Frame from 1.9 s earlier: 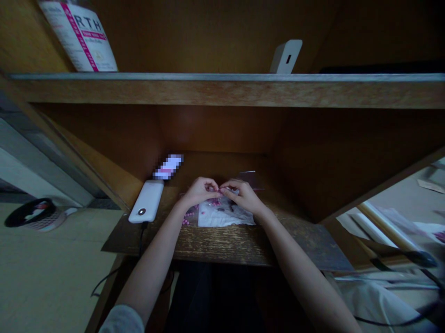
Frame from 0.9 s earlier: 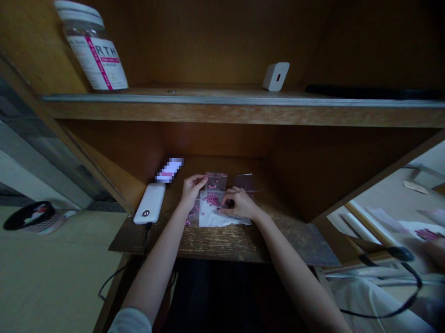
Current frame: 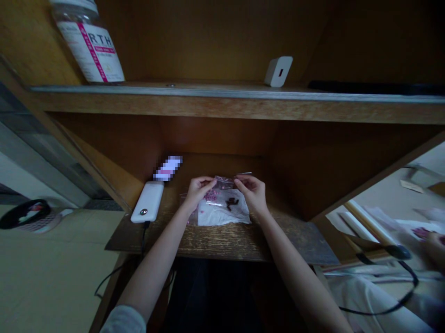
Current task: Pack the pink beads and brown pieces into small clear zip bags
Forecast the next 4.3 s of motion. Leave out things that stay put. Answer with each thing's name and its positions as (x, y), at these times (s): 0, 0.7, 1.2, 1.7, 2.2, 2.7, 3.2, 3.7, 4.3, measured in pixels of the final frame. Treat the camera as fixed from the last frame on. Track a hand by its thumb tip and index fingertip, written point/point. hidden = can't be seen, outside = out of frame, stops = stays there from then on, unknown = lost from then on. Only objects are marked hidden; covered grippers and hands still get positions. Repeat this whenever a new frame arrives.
small clear zip bag: (222, 190) (221, 192) (220, 192) (220, 193) (222, 196) (221, 194) (196, 180) (184, 197) (188, 201)
left hand: (217, 182)/(216, 181) (220, 183)/(219, 182) (218, 181)/(215, 184) (219, 182)/(218, 186) (223, 187)/(222, 188) (221, 184)/(223, 187) (187, 171)/(188, 178) (179, 184)/(183, 193) (187, 185)/(184, 181)
right hand: (235, 180)/(234, 178) (230, 185)/(228, 176) (230, 183)/(229, 188) (229, 185)/(229, 189) (227, 187)/(227, 192) (228, 185)/(227, 191) (239, 177)/(236, 181) (247, 177)/(244, 179) (245, 186)/(251, 181)

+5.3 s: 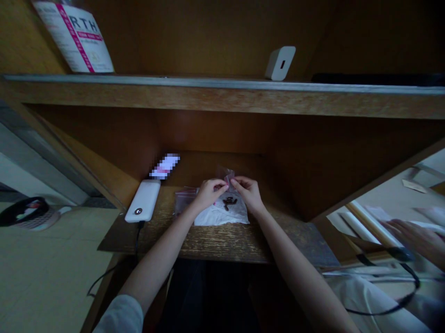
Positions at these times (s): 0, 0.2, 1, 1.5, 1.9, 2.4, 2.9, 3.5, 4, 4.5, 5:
small clear zip bag: (227, 179) (228, 182) (223, 185) (221, 183) (224, 183) (223, 184) (221, 184) (222, 184) (207, 176) stops
left hand: (228, 187)/(230, 188) (229, 188)/(229, 191) (227, 186)/(225, 191) (224, 184)/(224, 189) (225, 185)/(222, 192) (229, 196)/(227, 171) (224, 191)/(224, 174) (227, 192)/(225, 175) (212, 181)/(209, 166) (212, 182)/(212, 170) (213, 183)/(212, 170)
right hand: (231, 181)/(229, 180) (231, 182)/(231, 177) (226, 189)/(224, 192) (225, 186)/(224, 190) (233, 183)/(231, 186) (232, 186)/(229, 190) (224, 189)/(227, 187) (224, 187)/(220, 189) (221, 196)/(219, 195) (216, 203)/(214, 201) (216, 201)/(216, 200)

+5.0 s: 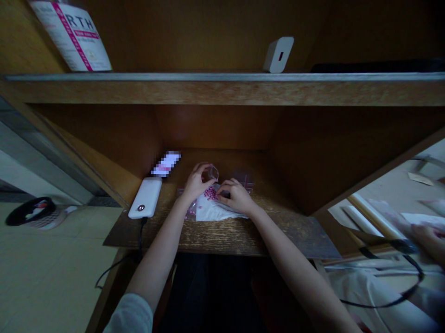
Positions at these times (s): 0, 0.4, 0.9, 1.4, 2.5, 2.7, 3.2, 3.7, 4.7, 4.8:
left hand: (213, 180)/(213, 166) (217, 183)/(219, 170) (220, 182)/(221, 172) (213, 172)/(208, 166) (212, 177)/(211, 166) (213, 177)/(211, 166) (213, 177)/(211, 166) (217, 181)/(218, 171) (213, 173)/(209, 164) (211, 171)/(209, 161)
right hand: (217, 197)/(217, 196) (226, 182)/(226, 183) (225, 182)/(225, 181) (219, 193)/(219, 192) (215, 201)/(215, 198) (214, 201)/(215, 198) (217, 200)/(217, 198) (225, 182)/(224, 183) (207, 204)/(206, 202) (204, 208)/(204, 206)

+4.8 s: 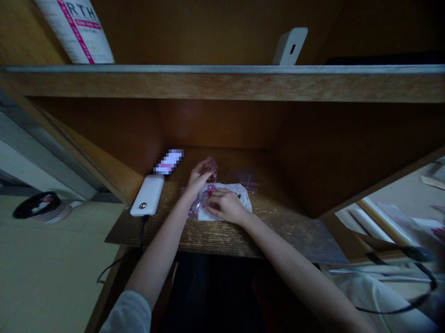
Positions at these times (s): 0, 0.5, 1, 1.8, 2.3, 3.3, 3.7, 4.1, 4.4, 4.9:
small clear zip bag: (209, 169) (209, 170) (209, 171) (212, 173) (213, 174) (213, 174) (202, 168) stops
left hand: (214, 170)/(212, 160) (209, 170)/(213, 161) (208, 172)/(214, 167) (213, 177)/(220, 172) (213, 177)/(220, 171) (222, 177)/(221, 172) (213, 169)/(210, 162) (212, 171)/(207, 168) (206, 169)/(204, 166) (206, 169)/(204, 167)
right hand: (207, 208)/(206, 205) (206, 209)/(204, 206) (214, 188)/(212, 188) (218, 170)/(216, 171) (219, 171)/(217, 171) (220, 171)/(218, 171) (234, 168)/(233, 167) (225, 155)/(225, 152) (217, 148)/(218, 148) (211, 149)/(211, 150)

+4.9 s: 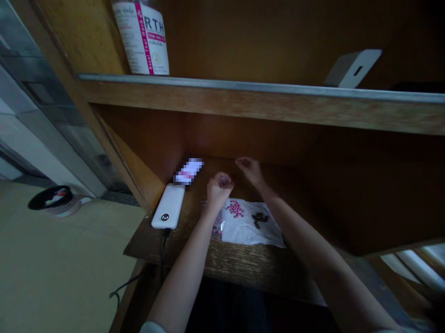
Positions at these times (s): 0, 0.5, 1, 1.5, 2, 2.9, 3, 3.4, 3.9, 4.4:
small clear zip bag: (225, 181) (233, 192) (220, 182) (232, 189) (233, 190) (235, 190) (233, 188) (233, 188) (235, 189) (238, 193)
left hand: (231, 184)/(230, 181) (234, 192)/(239, 188) (228, 183)/(225, 180) (237, 193)/(238, 189) (239, 193)/(241, 188) (241, 194)/(242, 188) (242, 193)/(241, 186) (245, 192)/(242, 184) (245, 193)/(243, 186) (248, 198)/(249, 192)
right hand: (236, 162)/(235, 163) (237, 192)/(236, 191) (241, 206)/(238, 203) (243, 211)/(242, 209) (245, 212)/(245, 212) (251, 204)/(246, 201) (251, 211)/(246, 209) (246, 215)/(243, 214) (253, 197)/(250, 198) (249, 195)/(245, 194)

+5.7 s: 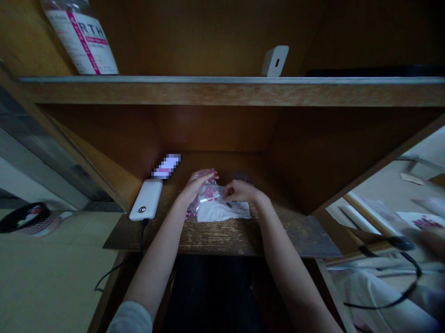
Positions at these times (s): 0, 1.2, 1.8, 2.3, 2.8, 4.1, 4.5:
small clear zip bag: (207, 179) (212, 179) (218, 178) (216, 180) (220, 175) (215, 183) (216, 185)
left hand: (216, 173)/(216, 172) (223, 182)/(221, 177) (217, 173)/(214, 171) (218, 173)/(216, 172) (212, 169)/(211, 169) (217, 173)/(215, 174) (216, 172)/(215, 173)
right hand: (226, 200)/(226, 201) (220, 176)/(220, 175) (222, 173)/(222, 176) (220, 173)/(220, 176) (226, 169)/(225, 172) (219, 174)/(221, 179) (220, 172)/(222, 181)

